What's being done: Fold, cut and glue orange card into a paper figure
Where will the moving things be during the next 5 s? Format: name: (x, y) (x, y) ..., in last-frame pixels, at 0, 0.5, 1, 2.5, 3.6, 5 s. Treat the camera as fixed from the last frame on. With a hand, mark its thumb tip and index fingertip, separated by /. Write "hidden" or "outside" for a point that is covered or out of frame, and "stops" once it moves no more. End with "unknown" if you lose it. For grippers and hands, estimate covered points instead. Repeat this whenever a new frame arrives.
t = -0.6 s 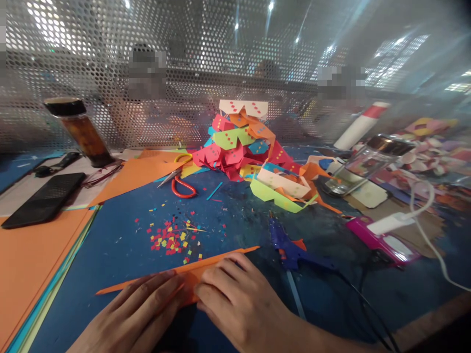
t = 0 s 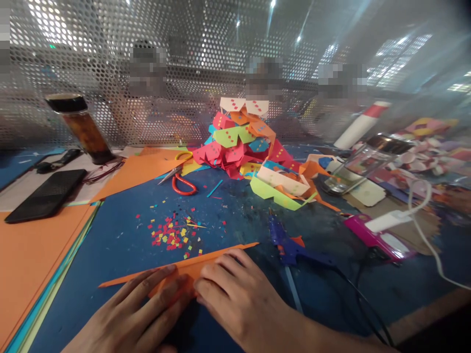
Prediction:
left hand: (177, 343)/(191, 293) (179, 346)/(191, 295) (176, 349)/(188, 297) (174, 338)/(187, 301) (160, 344)/(178, 297) (167, 273)/(176, 272)
right hand: (204, 291)/(201, 294) (195, 292)/(198, 291) (202, 292)/(199, 287) (203, 310)/(202, 314) (219, 301)/(223, 312) (204, 257)/(206, 265)

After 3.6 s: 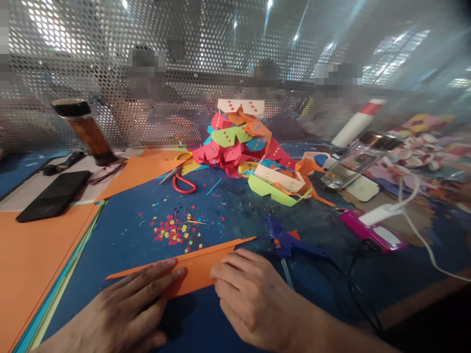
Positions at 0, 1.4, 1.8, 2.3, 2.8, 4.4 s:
folded orange card: (191, 271) (185, 273) (176, 238) (183, 252) (176, 240) hidden
left hand: (165, 330)/(180, 287) (170, 265)/(178, 264) (173, 241)/(167, 243) (183, 255)/(187, 252) (171, 246)/(173, 248) unknown
right hand: (218, 290)/(222, 300) (204, 249)/(205, 256) (213, 232)/(217, 233) (200, 246)/(205, 257) (202, 238)/(206, 250) (183, 154)/(179, 145)

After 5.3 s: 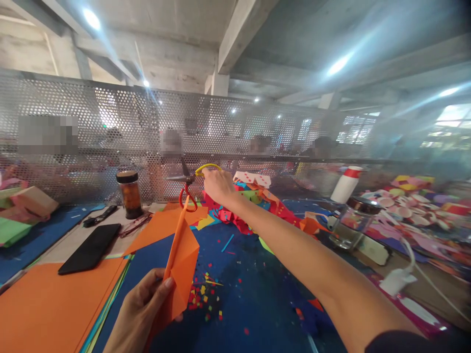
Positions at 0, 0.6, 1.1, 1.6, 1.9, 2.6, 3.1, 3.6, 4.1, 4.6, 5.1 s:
folded orange card: (177, 275) (178, 276) (185, 282) (215, 294) (213, 297) (203, 280) (199, 267) (184, 245) (193, 260) (193, 262) (194, 264)
red and yellow scissors: (191, 182) (218, 173) (270, 241) (253, 281) (249, 276) (252, 275) (259, 269) (250, 296) (244, 306) stops
left hand: (180, 275)/(177, 281) (181, 277)/(177, 283) (187, 286)/(183, 286) (214, 289)/(207, 298) (216, 289)/(210, 295) (202, 274)/(201, 276) (192, 266)/(190, 268) (185, 246)/(177, 239) (191, 257)/(187, 252) (190, 258)/(186, 255) (190, 260)/(186, 256)
right hand: (202, 183)/(204, 174) (220, 171)/(213, 184) (265, 248)/(246, 241) (229, 298)/(241, 290) (228, 289)/(239, 287) (237, 280)/(235, 284) (249, 287)/(241, 276) (242, 309)/(249, 323) (241, 323)/(257, 331) (246, 325)/(258, 332) (248, 325)/(259, 335)

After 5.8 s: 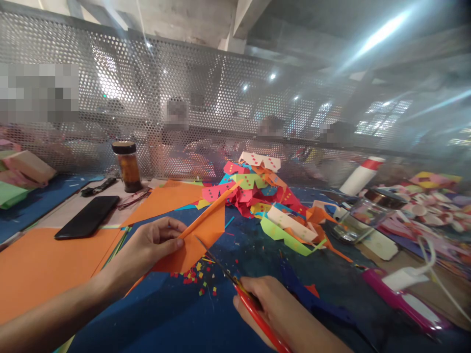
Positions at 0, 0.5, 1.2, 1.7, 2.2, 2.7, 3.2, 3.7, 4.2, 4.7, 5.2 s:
folded orange card: (191, 243) (192, 244) (189, 244) (179, 221) (187, 241) (195, 261) (203, 305) (201, 328) (202, 327) (205, 323) (207, 320)
red and yellow scissors: (240, 288) (240, 288) (239, 289) (250, 288) (234, 233) (230, 232) stops
left hand: (188, 239)/(185, 233) (189, 240)/(185, 234) (189, 239)/(184, 237) (181, 224)/(171, 216) (189, 240)/(182, 234) (194, 257)/(187, 254) (201, 297)/(195, 292) (191, 314)/(194, 306) (183, 311)/(191, 325) (193, 316)/(197, 341) (199, 310)/(197, 331)
right hand: (245, 308)/(257, 319) (244, 306)/(256, 324) (252, 310)/(260, 321) (252, 300)/(263, 309) (235, 236)/(237, 230) (245, 238)/(241, 238) (230, 312)/(226, 320) (226, 341)/(224, 350) (220, 342)/(220, 351) (218, 340)/(220, 348) (219, 332)/(222, 344)

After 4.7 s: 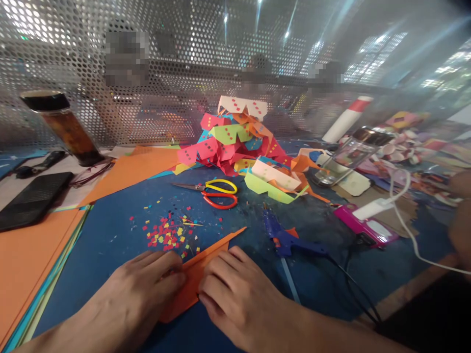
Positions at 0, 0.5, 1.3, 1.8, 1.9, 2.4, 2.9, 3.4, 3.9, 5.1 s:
left hand: (174, 280)/(182, 299) (182, 271)/(183, 288) (185, 270)/(189, 279) (183, 269)/(188, 277) (184, 269)/(187, 278) (181, 269)/(185, 276) (183, 269)/(185, 274) (180, 266)/(186, 273) stops
right hand: (204, 293)/(206, 298) (205, 285)/(208, 294) (205, 283)/(209, 292) (208, 282)/(210, 288) (209, 281)/(211, 288) (207, 280)/(210, 285) (205, 289)/(205, 294) (214, 292)/(209, 296) (215, 297)/(204, 291) (219, 296)/(205, 295)

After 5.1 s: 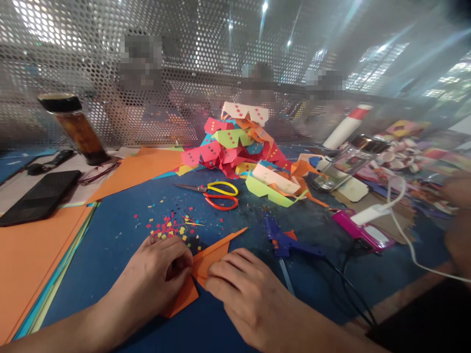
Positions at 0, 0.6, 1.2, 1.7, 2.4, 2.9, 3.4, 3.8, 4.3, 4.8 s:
folded orange card: (194, 274) (194, 274) (192, 277) (193, 278) (188, 275) (187, 275) (186, 274) (184, 275) stops
left hand: (180, 262)/(187, 271) (177, 263)/(187, 270) (184, 296)/(184, 293) (187, 296)/(184, 300) (174, 285)/(178, 302) (169, 287)/(176, 302) (169, 288)/(178, 298) (164, 295)/(186, 292) (161, 303)/(184, 296) (160, 308)/(182, 296)
right hand: (218, 293)/(205, 292) (219, 289)/(210, 293) (208, 255)/(210, 254) (213, 258)/(221, 264) (193, 269)/(196, 274) (191, 274)/(194, 274) (189, 273)/(195, 273) (189, 271)/(193, 272) (189, 273)/(193, 275) (190, 279)/(193, 274)

